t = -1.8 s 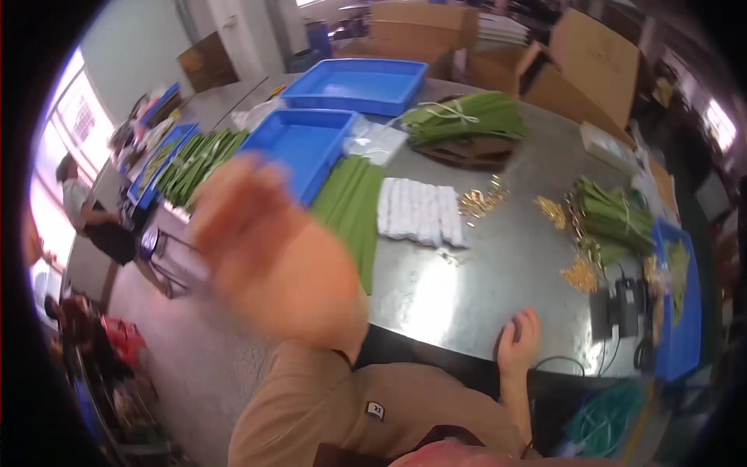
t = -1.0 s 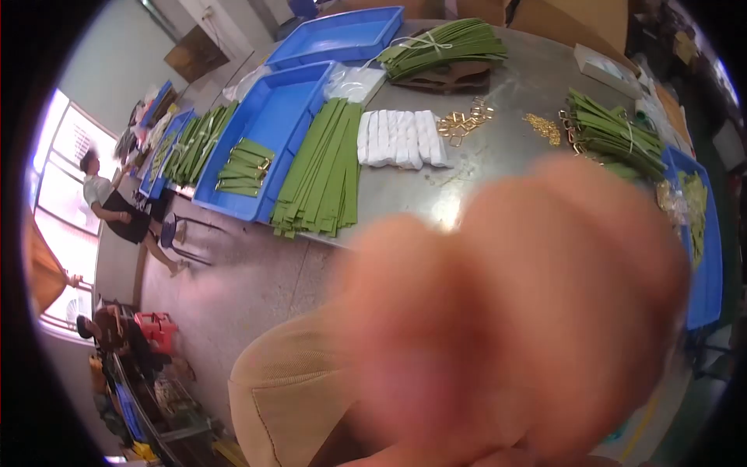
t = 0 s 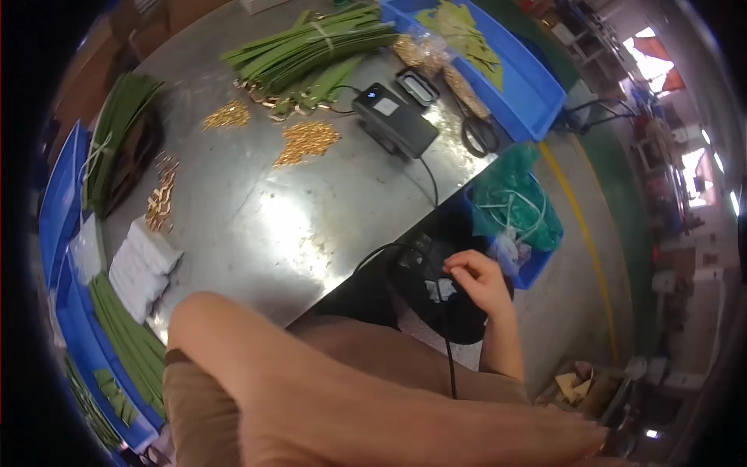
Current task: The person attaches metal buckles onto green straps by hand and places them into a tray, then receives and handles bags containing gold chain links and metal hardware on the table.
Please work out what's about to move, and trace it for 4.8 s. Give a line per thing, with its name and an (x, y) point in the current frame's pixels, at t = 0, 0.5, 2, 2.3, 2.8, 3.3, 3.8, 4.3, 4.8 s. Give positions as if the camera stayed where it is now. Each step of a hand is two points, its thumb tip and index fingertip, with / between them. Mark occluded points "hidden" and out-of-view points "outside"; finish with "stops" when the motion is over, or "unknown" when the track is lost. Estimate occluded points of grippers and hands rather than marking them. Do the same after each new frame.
long clear bag of gold hardware: (465, 91) (465, 91) (452, 67) (464, 61) (470, 49) (423, 69) (352, 2) stops
labelled clear bag of gold rivet caps: (430, 58) (430, 58) (430, 58) (430, 58) (430, 58) (430, 58) (437, 56) (437, 51) (445, 51)
left hand: (178, 436)/outside (125, 410)/(450, 466) (150, 71)/(161, 147) (177, 45)/(182, 115) (186, 57)/(201, 122) (192, 55)/(200, 107) (199, 49)/(205, 90) (205, 41)/(212, 80) (210, 44)/(219, 77)
right hand: (456, 273)/(452, 269) (499, 107)/(494, 92) (470, 96)/(480, 91) (489, 88)/(493, 93) (503, 96)/(502, 104) (475, 119)/(477, 125) (440, 58)/(448, 66) (439, 58)/(447, 57) (463, 39)/(464, 43)

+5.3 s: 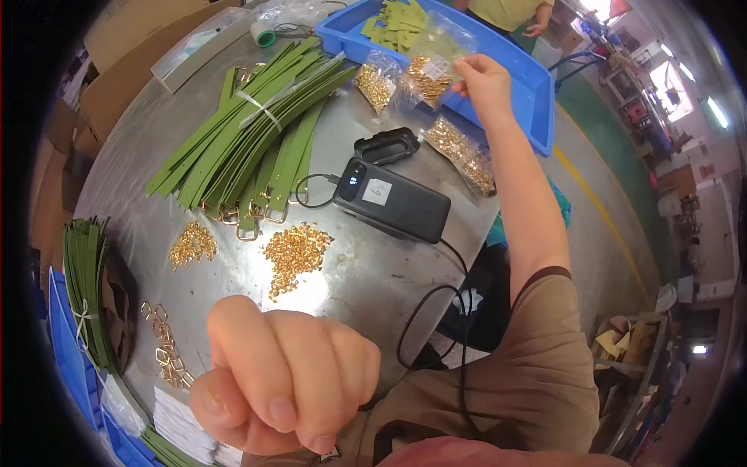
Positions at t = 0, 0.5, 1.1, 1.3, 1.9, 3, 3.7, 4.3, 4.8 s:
long clear bag of gold hardware: (460, 153) (530, 178) (630, 149) (640, 157) (634, 164) (651, 152) (592, 92) (597, 72) (595, 106)
labelled clear bag of gold rivet caps: (431, 72) (422, 78) (422, 78) (422, 78) (422, 78) (422, 78) (422, 78) (422, 78) (419, 95)
left hand: (195, 358)/(268, 403) (203, 415)/(268, 453) (180, 410)/(254, 447) (206, 401)/(280, 439) (314, 411)/(346, 437) (281, 432)/(336, 445) (309, 358)/(360, 385) (259, 395)/(316, 422) (216, 400)/(285, 423)
right hand: (455, 64)/(455, 65) (459, 177)/(478, 135) (546, 116)/(532, 111) (566, 126)/(555, 111) (576, 134)/(567, 122) (584, 114)/(575, 103) (561, 76)/(551, 66) (571, 84)/(578, 81) (425, 122)/(429, 116)

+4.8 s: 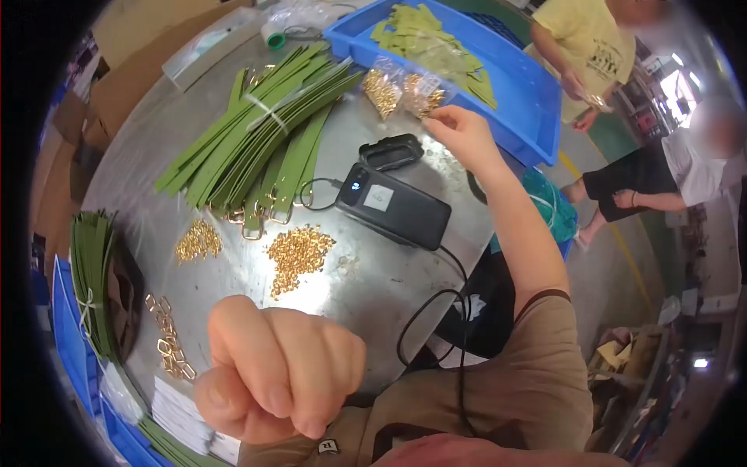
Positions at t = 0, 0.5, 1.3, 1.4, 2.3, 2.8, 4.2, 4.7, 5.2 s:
labelled clear bag of gold rivet caps: (424, 97) (421, 99) (424, 97) (423, 96) (421, 101) stops
left hand: (207, 371)/(265, 397) (166, 316)/(214, 365) (193, 426)/(246, 428) (203, 399)/(257, 410) outside unknown
right hand: (429, 124)/(434, 118) (442, 114)/(449, 116) (430, 104)/(434, 107) (427, 101)/(430, 103) (493, 120)/(490, 110) (559, 228)/(534, 208) (459, 152)/(459, 137) (420, 117)/(425, 117) (440, 104)/(444, 107)

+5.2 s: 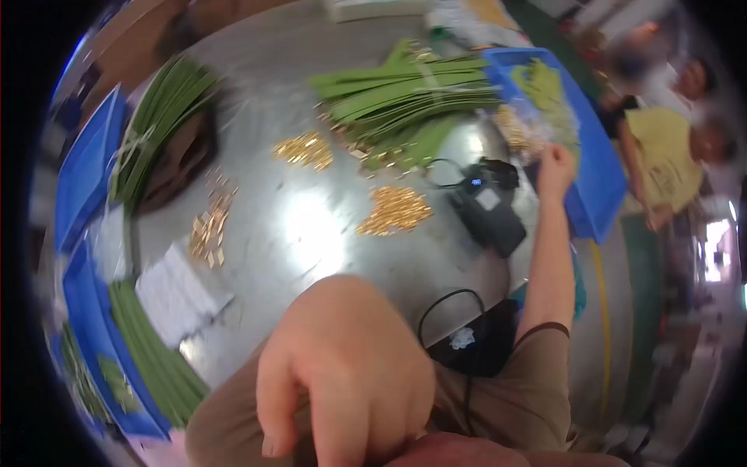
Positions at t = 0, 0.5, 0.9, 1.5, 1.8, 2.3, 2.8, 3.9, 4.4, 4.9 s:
labelled clear bag of gold rivet caps: (532, 138) (563, 146) (599, 169) (615, 177) (615, 155) (598, 151) (519, 242) (363, 305) stops
clear bag of gold rivet posts: (510, 123) (537, 147) (581, 169) (578, 131) (549, 71) (531, 62) (375, 80) (226, 127) (223, 127) (219, 127)
left hand: (284, 463)/outside outside (561, 203)/(565, 197) (559, 130)/(557, 124) (541, 81)/(535, 70) (523, 70)/(515, 61) (362, 105)/(358, 93) (209, 164)/(209, 140) (205, 164)/(207, 139) (196, 168)/(200, 146)
right hand: (546, 145)/(546, 149) (566, 158)/(565, 164) (606, 184)/(603, 181) (622, 188)/(618, 185) (614, 171)/(617, 172) (603, 165)/(606, 164) (554, 241)/(557, 241) (429, 123)/(393, 65) (430, 105)/(409, 69) (445, 122)/(404, 84)

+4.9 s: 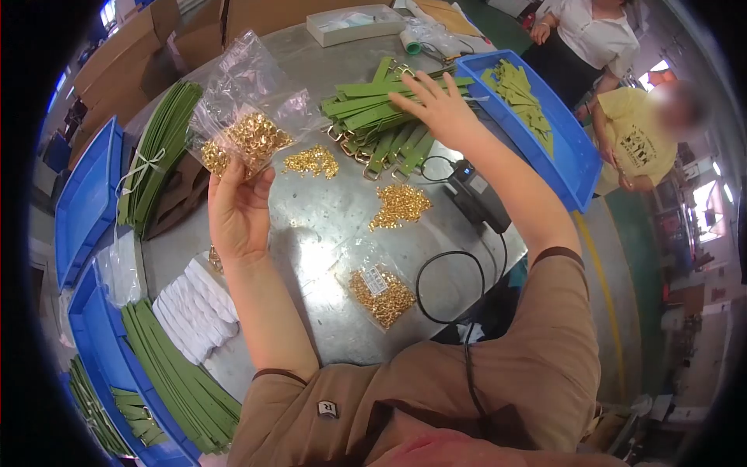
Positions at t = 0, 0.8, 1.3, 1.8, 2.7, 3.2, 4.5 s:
clear bag of gold rivet posts: (249, 133) (249, 140) (253, 138) (251, 140) (337, 148) (370, 136) (369, 136)
bundle of green straps with buckles: (397, 110) (391, 104) (396, 102) (388, 81) (377, 75) stops
left hand: (233, 165)/(233, 148) (232, 168)/(235, 150) (233, 166)/(240, 150) (232, 169)/(238, 151) (332, 168)/(328, 156) (345, 150)/(340, 143) (277, 153)/(286, 144)
right hand: (433, 121)/(395, 92) (419, 142)/(381, 104) (408, 131)/(376, 91) (378, 99)/(360, 57) (352, 168)/(334, 151) (383, 134)/(366, 127) (371, 129)/(371, 129)

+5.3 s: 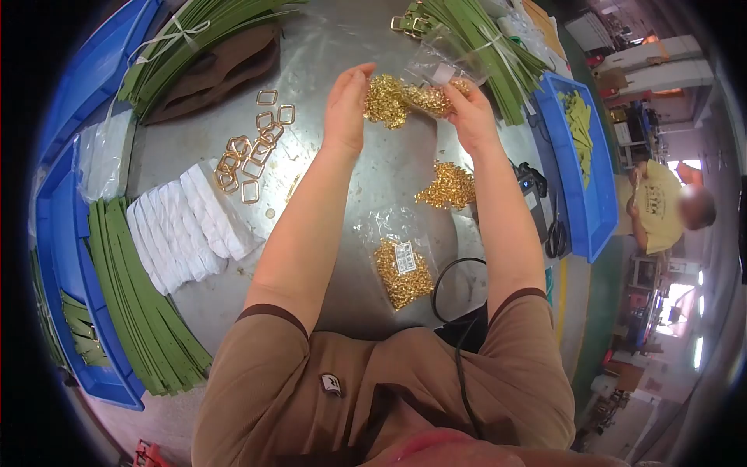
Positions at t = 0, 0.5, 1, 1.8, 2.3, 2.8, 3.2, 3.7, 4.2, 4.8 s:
clear bag of gold rivet posts: (441, 92) (443, 92) (438, 92) (442, 90) (440, 90) (457, 82) (530, 47) (626, 138) (627, 175) (628, 197)
left hand: (355, 72)/(369, 67) (338, 70)/(349, 63) (337, 69)/(349, 64) (338, 67)/(349, 63) (336, 68)/(348, 63) (326, 70)/(338, 63) (311, 61)/(326, 56) (299, 46)/(321, 44) (293, 38)/(320, 36) (293, 36)/(323, 36)
right hand: (447, 87)/(441, 81) (452, 87)/(448, 83) (449, 87)/(442, 82) (456, 83)/(448, 77) (454, 86)/(447, 80) (480, 81)/(464, 70) (553, 62)/(541, 42) (629, 150)/(630, 134) (628, 184)/(630, 173) (628, 206)/(631, 193)

